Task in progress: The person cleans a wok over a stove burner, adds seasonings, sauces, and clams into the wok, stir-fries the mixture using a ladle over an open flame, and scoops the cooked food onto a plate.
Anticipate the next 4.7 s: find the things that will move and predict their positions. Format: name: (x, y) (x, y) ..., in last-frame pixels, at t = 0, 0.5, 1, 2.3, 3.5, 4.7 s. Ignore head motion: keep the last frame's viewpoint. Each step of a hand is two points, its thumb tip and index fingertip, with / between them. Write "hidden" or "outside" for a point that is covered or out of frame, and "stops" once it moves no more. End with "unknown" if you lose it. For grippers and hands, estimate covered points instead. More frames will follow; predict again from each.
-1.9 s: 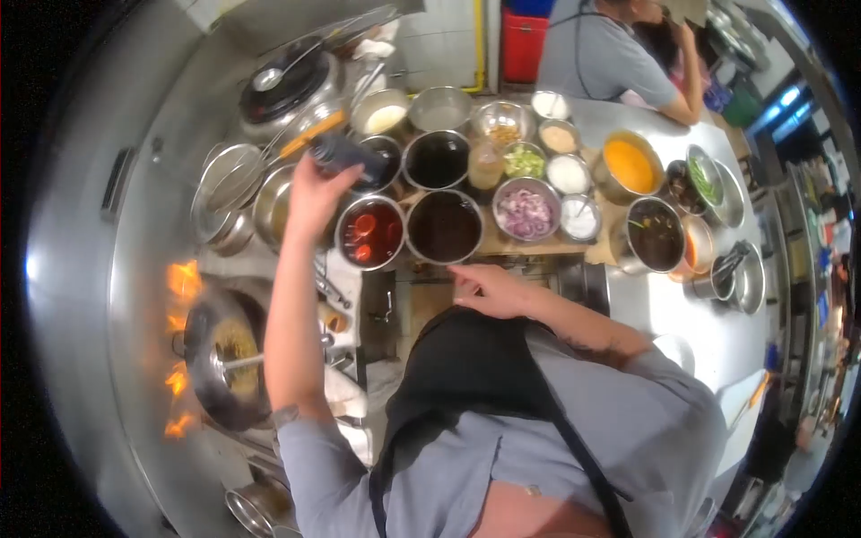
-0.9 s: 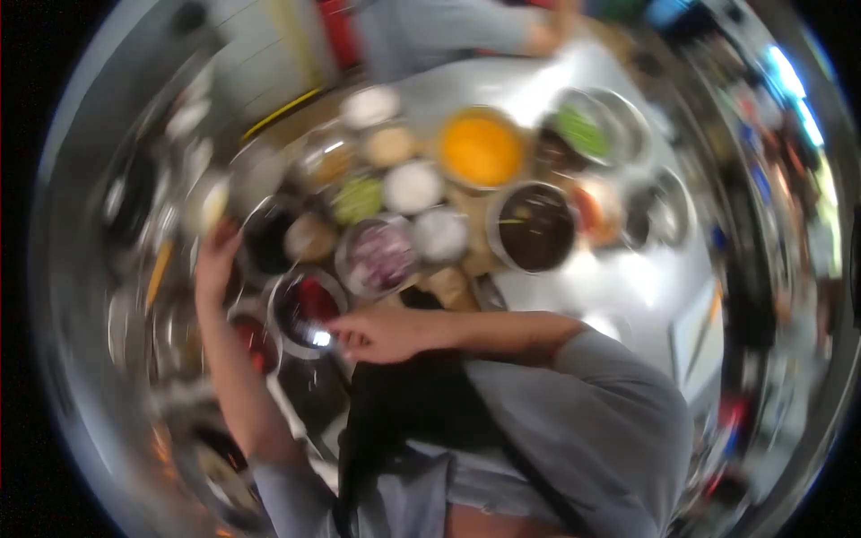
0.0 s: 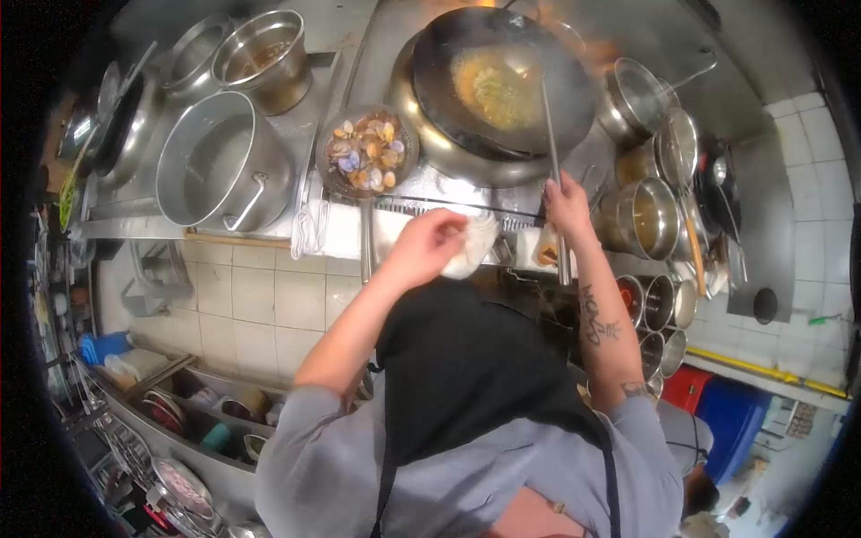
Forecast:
long-handled metal ladle: (549, 128) (539, 118) (576, 122) outside (618, 506) (635, 512)
small metal spoon: hidden hidden hidden hidden (654, 411) (635, 432)
left hand: (462, 237)/(463, 229) (528, 168)/(526, 163) (532, 257)/(545, 249) (589, 470)/(593, 468) (655, 419)/(648, 419) (637, 431)/(635, 428)
right hand: (549, 185)/(555, 172) (557, 192)/(556, 181) (574, 213)/(586, 191) outside/(492, 536) (579, 528)/(576, 520) (604, 525)/(602, 516)

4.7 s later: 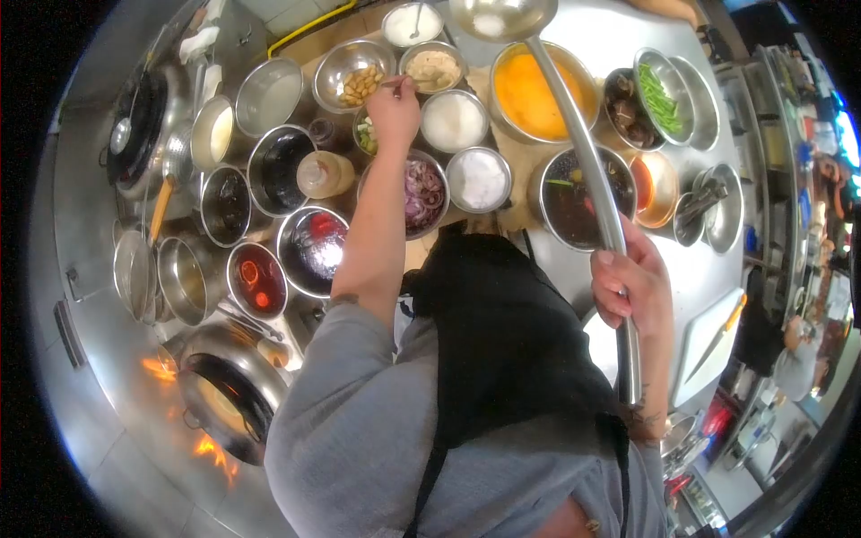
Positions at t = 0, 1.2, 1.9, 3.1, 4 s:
long-handled metal ladle: (581, 141) (607, 176) (623, 215) (474, 360) (225, 419)
small metal spoon: (414, 81) (427, 125) (386, 127) hidden hidden
left hand: (409, 82)/(407, 83) (415, 123)/(416, 128) (396, 124)/(404, 135) (435, 290)/(425, 275) (303, 451)/(300, 446)
right hand: (605, 258)/(592, 207) (622, 337)/(614, 275) (619, 387)/(619, 331) (565, 454)/(540, 414) (245, 413)/(233, 412)

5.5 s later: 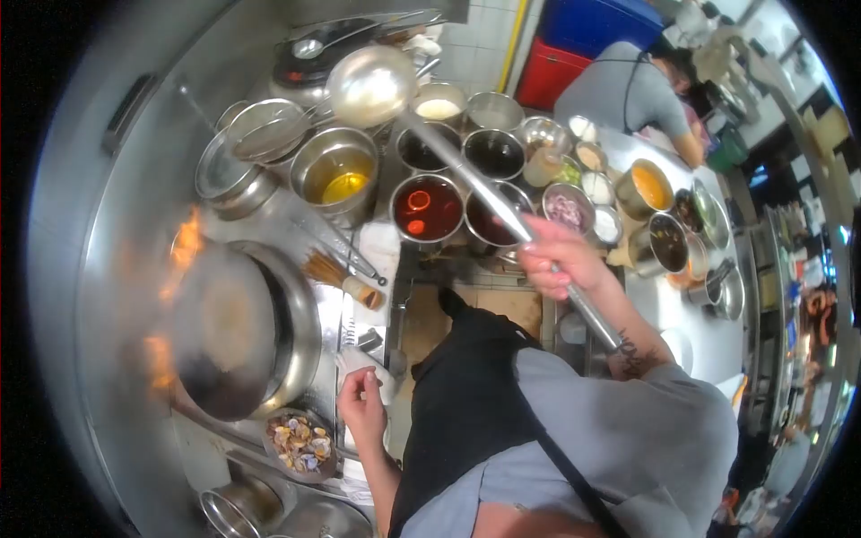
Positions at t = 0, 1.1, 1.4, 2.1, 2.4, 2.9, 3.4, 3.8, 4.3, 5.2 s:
long-handled metal ladle: (457, 164) (587, 177) (594, 176) (596, 176) (591, 154) (284, 262) (260, 319) (252, 312) (239, 270) (468, 121)
left hand: (369, 373)/(373, 372) (458, 283)/(457, 286) (458, 276)/(458, 280) (431, 299)/(431, 300) (428, 308)/(425, 306) (382, 416)/(383, 414) (379, 469)/(380, 466) (355, 451)/(356, 448) (282, 349)/(270, 344) (287, 350)/(270, 339)
right hand: (531, 250)/(500, 220) (596, 218)/(594, 199) (602, 217)/(597, 200) (601, 215)/(597, 208) (606, 207)/(603, 200) (353, 271)/(332, 260) (306, 324)/(285, 314) (298, 309)/(279, 302) (307, 273)/(288, 273) (490, 155)/(487, 135)

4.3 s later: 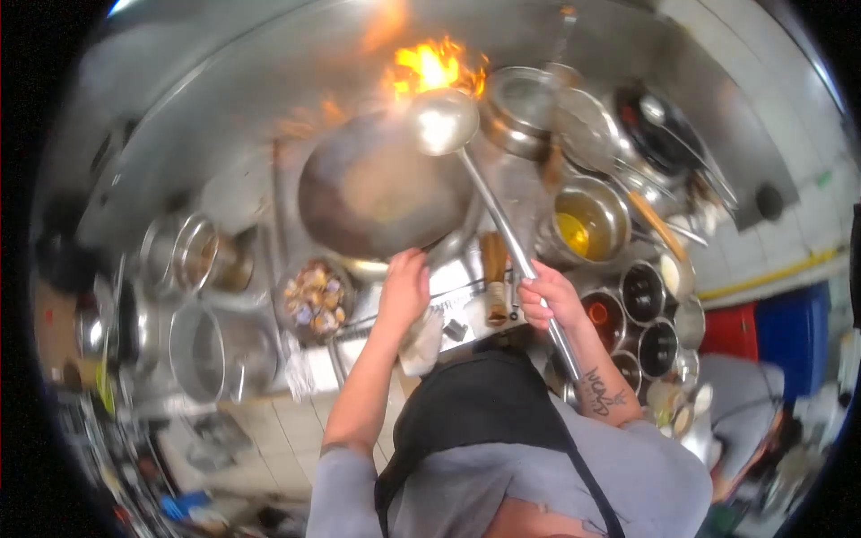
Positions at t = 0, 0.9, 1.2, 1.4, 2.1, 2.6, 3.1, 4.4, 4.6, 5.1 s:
long-handled metal ladle: (490, 204) (683, 325) (675, 330) (673, 336) (683, 328) (708, 280) (470, 236) (416, 217) (430, 230) (422, 222)
left hand: (425, 272)/(423, 257) (424, 274)/(425, 251) (425, 275)/(426, 251) (425, 276)/(426, 253) (422, 279)/(425, 250) (432, 308)/(438, 295) (385, 347)/(388, 337) (372, 377)/(372, 369) (361, 374)/(361, 366) (390, 348)/(390, 338)
right hand: (526, 282)/(511, 257) (664, 360)/(677, 346) (656, 363)/(672, 347) (661, 362)/(674, 349) (675, 349)/(676, 352) (707, 338)/(699, 318) (514, 280)/(498, 266) (453, 260)/(447, 237) (468, 279)/(464, 251) (448, 259)/(441, 241)

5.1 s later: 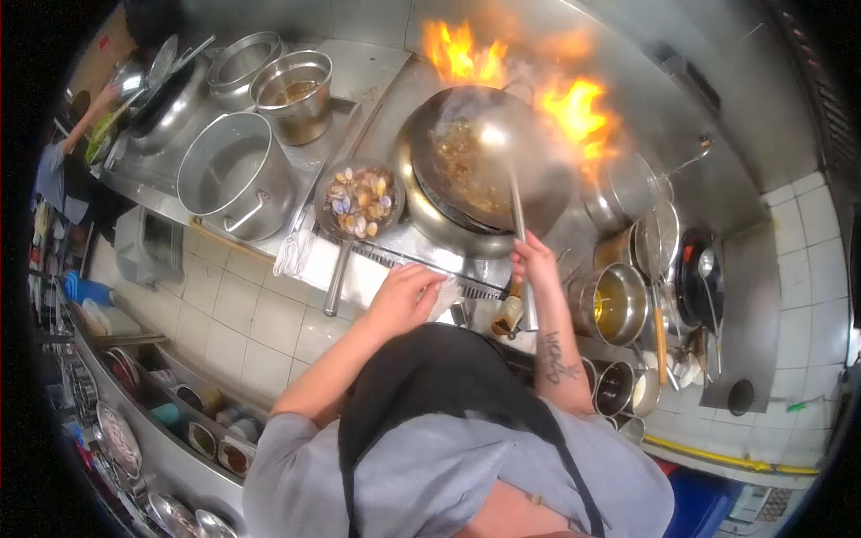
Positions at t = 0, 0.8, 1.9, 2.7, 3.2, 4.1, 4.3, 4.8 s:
long-handled metal ladle: (518, 208) (531, 217) (524, 222) (514, 216) (520, 245) (516, 207) (524, 235) (520, 229)
left hand: (436, 285)/(441, 277) (504, 231)/(492, 232) (322, 354)/(323, 359) (323, 353)/(323, 359) (307, 332)/(311, 341) (330, 275)/(344, 286) (347, 274)/(355, 281) (354, 314)/(348, 316)
right hand: (518, 251)/(518, 235) (522, 259)/(527, 240) (509, 262)/(513, 248) (533, 247)/(524, 235) (517, 267)/(521, 254) (511, 249)/(511, 234) (520, 286)/(517, 271) (529, 274)/(529, 252)

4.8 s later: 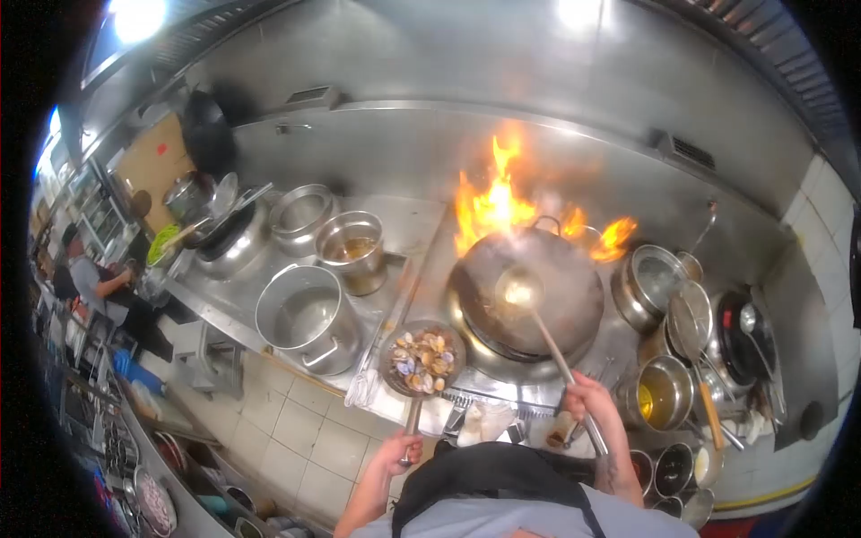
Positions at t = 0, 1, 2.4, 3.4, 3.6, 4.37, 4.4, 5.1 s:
long-handled metal ladle: (556, 352) (571, 365) (560, 343) (575, 353) (576, 353) (608, 342) (618, 349) (690, 504)
perforated metal strainer with handle: (421, 366) (445, 341) (445, 347) (490, 277) (472, 264) (426, 351) stops
pile of clams: (422, 359) (449, 330) (448, 338) (506, 295) (532, 305) stops
left hand: (420, 437)/(415, 439) (433, 428)/(431, 425) (441, 431)/(441, 430) (471, 355)/(463, 344) (456, 348)/(443, 334) (470, 423)/(462, 402) (478, 427)/(472, 406) (473, 401)/(496, 411)
right hand: (568, 388)/(567, 370) (563, 394)/(562, 380) (556, 385)/(562, 364) (567, 406)/(581, 383) (564, 407)/(577, 387) (598, 380)/(596, 371) (606, 381)/(604, 372) (676, 517)/(681, 514)

